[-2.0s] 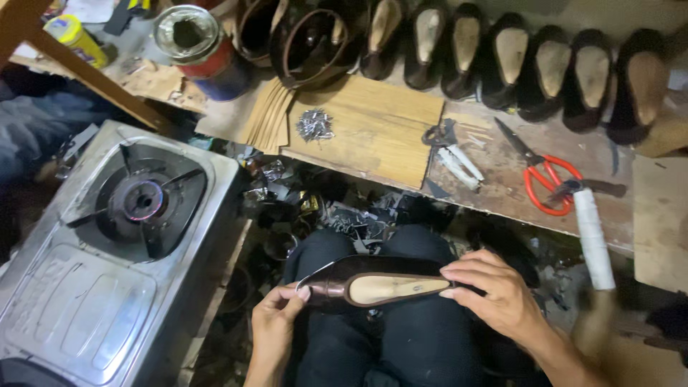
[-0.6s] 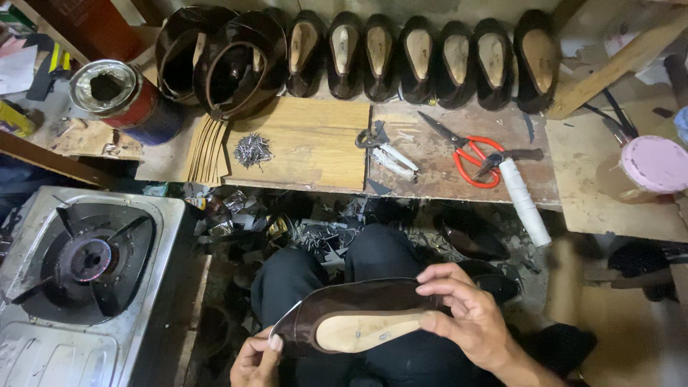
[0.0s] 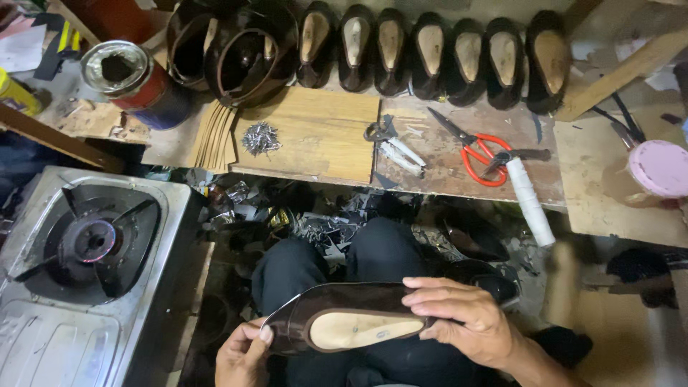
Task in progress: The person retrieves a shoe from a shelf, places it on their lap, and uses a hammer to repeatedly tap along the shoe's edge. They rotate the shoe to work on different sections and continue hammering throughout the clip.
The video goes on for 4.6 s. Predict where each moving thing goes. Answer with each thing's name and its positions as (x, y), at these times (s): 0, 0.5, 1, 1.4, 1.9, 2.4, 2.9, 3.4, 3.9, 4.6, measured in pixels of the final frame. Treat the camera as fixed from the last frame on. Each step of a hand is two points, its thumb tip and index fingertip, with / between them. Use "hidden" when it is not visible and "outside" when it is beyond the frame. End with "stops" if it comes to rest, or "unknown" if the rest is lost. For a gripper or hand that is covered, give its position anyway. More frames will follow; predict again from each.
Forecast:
brown leather shoe on a wooden last: (349, 319) (362, 278) (352, 290) (346, 333) (335, 313) (340, 311) (372, 336) (387, 354) (364, 333) (393, 365)
pincers with white-wrapped handles: (394, 145) (394, 145) (394, 145) (394, 145) (394, 145) (429, 124) (421, 330) (448, 336) (400, 301) (454, 356)
left hand: (267, 326)/(267, 330) (299, 308)/(304, 310) (321, 339)/(303, 298) (339, 314)/(340, 290) (323, 291)/(323, 274) (332, 292)/(326, 270) (385, 328)/(372, 299) (406, 347)/(392, 313) (367, 304)/(358, 278) (408, 355)/(400, 317)
right hand: (424, 336)/(417, 310) (364, 339)/(361, 315) (360, 319)/(360, 290) (349, 314)/(345, 296) (382, 171)/(391, 148) (426, 144)/(437, 129) (441, 358)/(425, 353) (450, 350)/(465, 359) (396, 315)/(402, 312) (461, 372)/(457, 381)

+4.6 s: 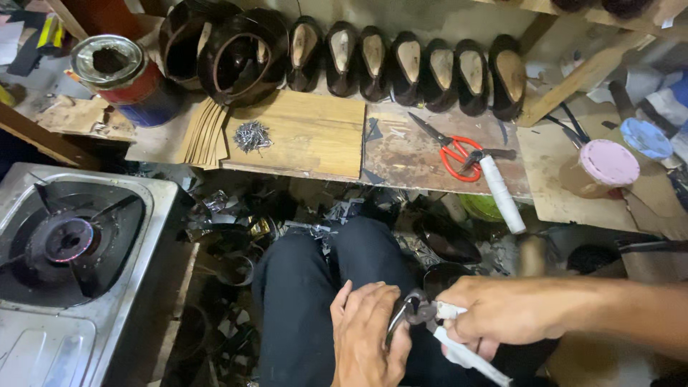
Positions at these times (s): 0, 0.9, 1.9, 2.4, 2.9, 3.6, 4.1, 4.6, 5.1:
brown leather shoe on a wooden last: (391, 339) (374, 326) (364, 326) (361, 332) (361, 336) (348, 332) (345, 326) (337, 319) (334, 293)
pincers with white-wrapped handles: (446, 326) (414, 309) (390, 307) (385, 312) (385, 320) (361, 306) (352, 306) (376, 317) hidden
left hand: (405, 328)/(395, 293) (374, 304)/(374, 270) (361, 284)/(362, 277) (359, 290)/(359, 282) (350, 308)/(349, 283) (335, 306)/(337, 272) (329, 302)/(332, 265) (322, 300)/(323, 264) (292, 273)/(284, 237)
right hand: (454, 338)/(450, 348) (409, 320)/(416, 323) (391, 322)/(403, 323) (387, 327)/(400, 327) (383, 330)/(390, 346) (359, 312)/(369, 310) (366, 339)/(362, 316) (379, 320)/(377, 305) (391, 321)/(387, 315)

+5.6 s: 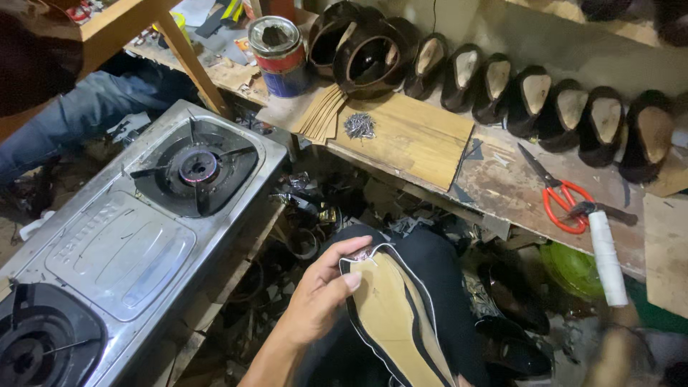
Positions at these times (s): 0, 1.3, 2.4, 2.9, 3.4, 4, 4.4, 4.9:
brown leather shoe on a wooden last: (393, 319) (387, 299) (389, 366) (393, 371) (408, 369) (396, 290) (398, 294) (392, 298)
pincers with white-wrapped handles: hidden outside hidden hidden hidden outside (579, 355) (467, 321)
left hand: (356, 276)/(367, 243) (351, 299)/(359, 281) (354, 359)/(361, 341) (356, 363)/(374, 357) (399, 359)/(430, 360) (427, 322)/(424, 288) (431, 322)/(421, 292) (425, 320)/(420, 301)
right hand: (420, 355)/(411, 345) (432, 364)/(445, 326) (431, 374)/(434, 369) (444, 376)/(443, 381) (445, 360)/(437, 347) outside/(430, 381) (570, 374)/(574, 315) (465, 322)/(452, 319)

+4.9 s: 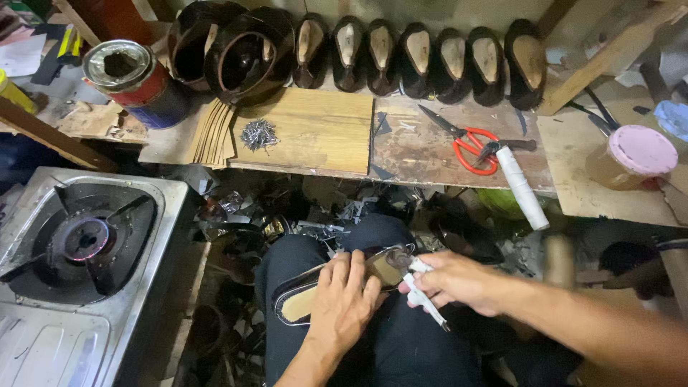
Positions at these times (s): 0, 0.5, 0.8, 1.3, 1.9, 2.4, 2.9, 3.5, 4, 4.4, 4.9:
brown leather shoe on a wooden last: (342, 286) (338, 280) (341, 272) (342, 280) (340, 280) (340, 286) (340, 285) (338, 281) (334, 291) (333, 245) (336, 264)
pincers with white-wrapped handles: (417, 279) (413, 253) (400, 263) (411, 269) (410, 268) (414, 272) (416, 275) (417, 274) (446, 299) (411, 312) (340, 333)
left hand: (379, 295)/(369, 278) (371, 285)/(368, 271) (375, 273)/(367, 257) (381, 284)/(376, 267) (380, 286)/(370, 267) (372, 294)/(378, 278) (375, 293)/(373, 279) (374, 292)/(370, 277) (394, 282)/(383, 250) (303, 243)/(289, 223) (300, 314)/(290, 292)
right hand: (416, 281)/(404, 282) (408, 253)/(412, 263) (397, 265)/(396, 260) (413, 284)/(414, 281) (404, 272)/(406, 278) (418, 282)/(424, 283) (409, 280)/(408, 290) (408, 280)/(401, 289) (438, 302)/(430, 313) (407, 322)/(394, 308) (344, 341)/(331, 330)

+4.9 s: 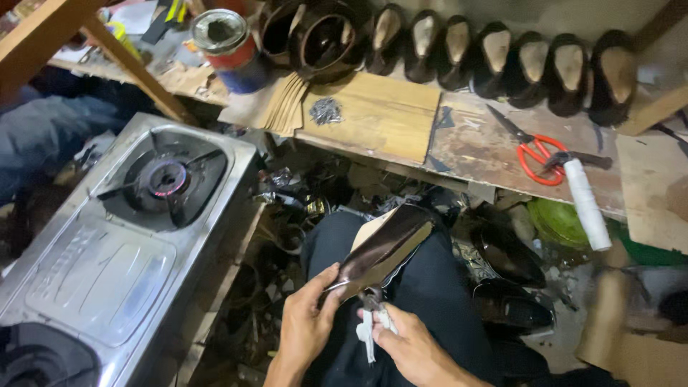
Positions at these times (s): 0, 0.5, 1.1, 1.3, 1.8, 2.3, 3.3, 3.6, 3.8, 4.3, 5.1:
brown leather shoe on a wooden last: (382, 253) (395, 257) (388, 245) (383, 249) (385, 242) (380, 241) (366, 295) (373, 295) (369, 296) (381, 298) (319, 219)
pincers with white-wrapped handles: (373, 319) (396, 329) (383, 301) (384, 302) (410, 310) (386, 301) (433, 263) (379, 134) (370, 118) (436, 260) (390, 238)
left hand: (340, 292)/(334, 270) (352, 310)/(354, 294) (343, 289)/(342, 263) (355, 292)/(358, 266) (353, 281)/(350, 249) (347, 291)/(345, 246) (312, 335)/(328, 287) (338, 337)/(334, 290) (336, 328)/(327, 293) (310, 299)/(308, 266) (318, 257)/(336, 246)
right hand: (376, 327)/(364, 315) (393, 342)/(383, 310) (383, 309)/(386, 304) (390, 316)/(398, 315) (397, 309)/(395, 291) (380, 306)/(390, 309) (436, 272)/(423, 253) (388, 143)/(388, 141) (372, 127)/(377, 125) (436, 285)/(419, 263) (374, 244)/(370, 215)

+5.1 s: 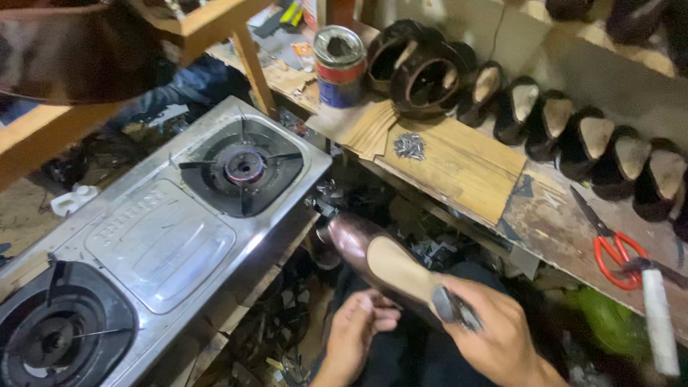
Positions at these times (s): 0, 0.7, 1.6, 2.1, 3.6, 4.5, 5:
brown leather shoe on a wooden last: (389, 267) (252, 154) (455, 367) (472, 383) outside (472, 386) outside
pincers with white-wrapped handles: (460, 312) (282, 166) outside (511, 363) (518, 378) (502, 375) (519, 384)
left hand: (367, 298)/(384, 291) (384, 306)/(391, 292) (468, 363)/(458, 311) (483, 376)/(476, 325) (494, 361)/(485, 330) (486, 343)/(489, 326) (498, 354)/(488, 334)
right hand: (439, 311)/(446, 281) (293, 174)/(277, 150) outside outside/(513, 349) outside/(520, 371) outside/(508, 348) outside/(514, 374)

